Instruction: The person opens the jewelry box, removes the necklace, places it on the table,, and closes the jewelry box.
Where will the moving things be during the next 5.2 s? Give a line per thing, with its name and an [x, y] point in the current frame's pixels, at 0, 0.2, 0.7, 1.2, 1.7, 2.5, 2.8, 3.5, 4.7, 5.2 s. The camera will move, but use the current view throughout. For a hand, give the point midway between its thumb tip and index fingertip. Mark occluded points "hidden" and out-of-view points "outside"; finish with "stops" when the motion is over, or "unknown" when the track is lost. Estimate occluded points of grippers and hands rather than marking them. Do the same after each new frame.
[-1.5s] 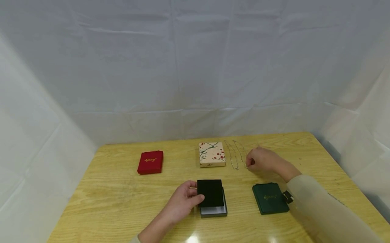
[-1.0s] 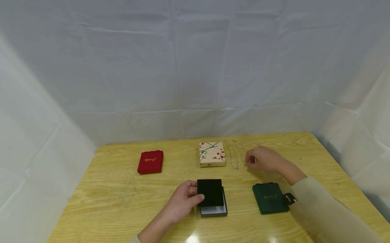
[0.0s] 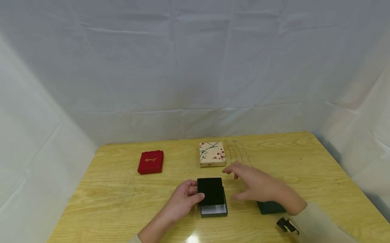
black foam insert: [211, 192] [211, 192] [213, 192] [217, 192] [219, 196] [213, 199] stops
left hand: [198, 187] [198, 187] [200, 189] [196, 185] [200, 197] stops
right hand: [221, 182] [216, 186] [211, 190] [214, 191] [217, 195] [211, 199] [210, 200] [211, 198] [224, 190] [244, 190]

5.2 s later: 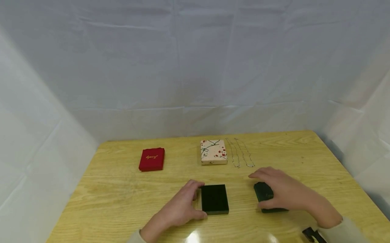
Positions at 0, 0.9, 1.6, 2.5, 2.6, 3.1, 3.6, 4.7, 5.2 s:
dark green jewelry box lid: [265, 194] [271, 197] [267, 194] [238, 191] [235, 192] [223, 195] [216, 196] stops
right hand: [245, 188] [259, 196] [253, 192] [227, 189] [224, 190] [213, 192] [207, 193] stops

